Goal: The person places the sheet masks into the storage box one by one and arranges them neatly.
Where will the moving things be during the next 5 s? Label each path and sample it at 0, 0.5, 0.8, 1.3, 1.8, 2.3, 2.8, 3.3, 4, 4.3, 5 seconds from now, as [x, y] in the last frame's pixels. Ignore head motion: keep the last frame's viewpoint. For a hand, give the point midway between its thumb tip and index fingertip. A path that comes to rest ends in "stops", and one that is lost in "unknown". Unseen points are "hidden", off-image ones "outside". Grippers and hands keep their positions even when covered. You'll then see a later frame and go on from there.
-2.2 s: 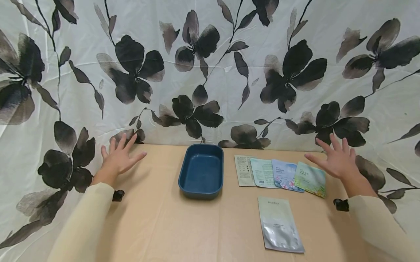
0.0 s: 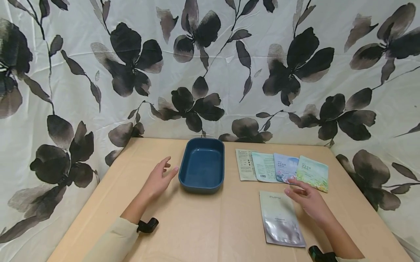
left hand: [171, 162] [174, 166] [174, 167] [178, 169] stops
right hand: [287, 186] [282, 193] [282, 196] [281, 201] [282, 202] [283, 203] [282, 203] [280, 203] [280, 201] [279, 198] [276, 195]

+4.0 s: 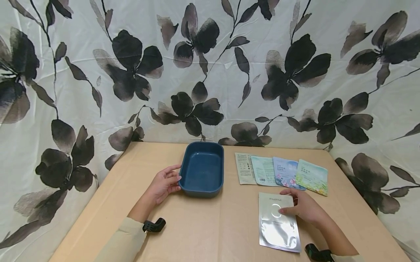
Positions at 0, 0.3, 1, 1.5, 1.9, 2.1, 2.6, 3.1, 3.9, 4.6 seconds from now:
silver and pale green sheet mask packet: [278, 221] [278, 220] [275, 218] [271, 218] [266, 212] [262, 210] [256, 199] [250, 188] [233, 179] [217, 172]
right hand: [280, 204] [278, 202] [275, 199] [271, 197] [266, 192] [264, 189] [260, 181] [256, 171] [240, 163] [223, 157]

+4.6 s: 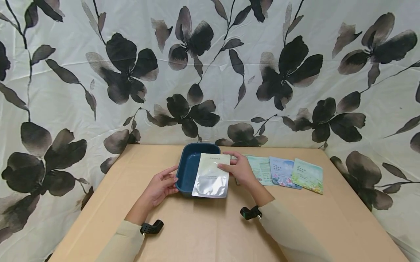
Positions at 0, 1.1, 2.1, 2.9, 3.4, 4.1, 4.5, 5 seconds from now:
silver and pale green sheet mask packet: [213, 175] [201, 168] [202, 169] [201, 171] [201, 171] [201, 172] stops
right hand: [219, 159] [207, 152] [205, 154] [206, 156] [209, 156] [210, 157] [213, 157] [225, 157]

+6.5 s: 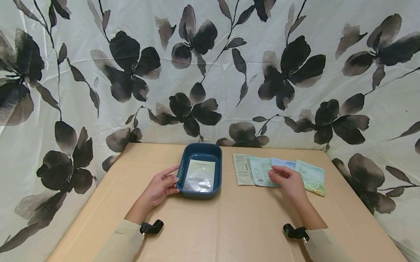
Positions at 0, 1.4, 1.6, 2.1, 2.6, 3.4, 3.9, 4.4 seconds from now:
right hand: [270, 171] [313, 169] [317, 168] [322, 168] [322, 168] [322, 171] stops

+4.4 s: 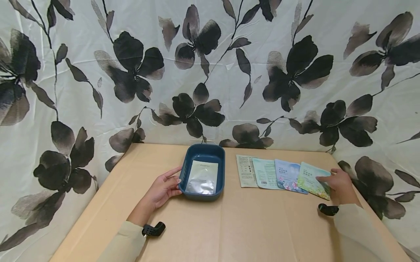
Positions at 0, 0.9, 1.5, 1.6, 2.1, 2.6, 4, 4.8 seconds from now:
green floral sheet mask packet: [314, 180] [315, 181] [315, 182] [315, 182] [314, 181] [314, 184] [306, 184] [296, 183]
right hand: [328, 174] [328, 175] [329, 175] [330, 175] [329, 174] [330, 177] [319, 176] [306, 174]

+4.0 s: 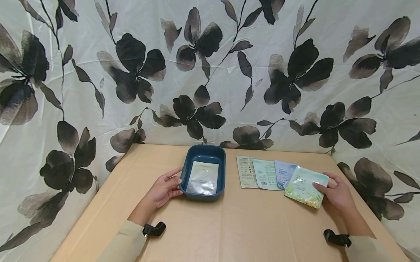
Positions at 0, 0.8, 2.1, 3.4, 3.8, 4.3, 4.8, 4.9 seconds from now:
green floral sheet mask packet: [306, 187] [296, 186] [269, 185] [249, 177] [240, 175] [228, 172] [219, 170] [217, 170]
right hand: [320, 179] [306, 177] [280, 174] [259, 166] [249, 163] [237, 160] [227, 158] [226, 158]

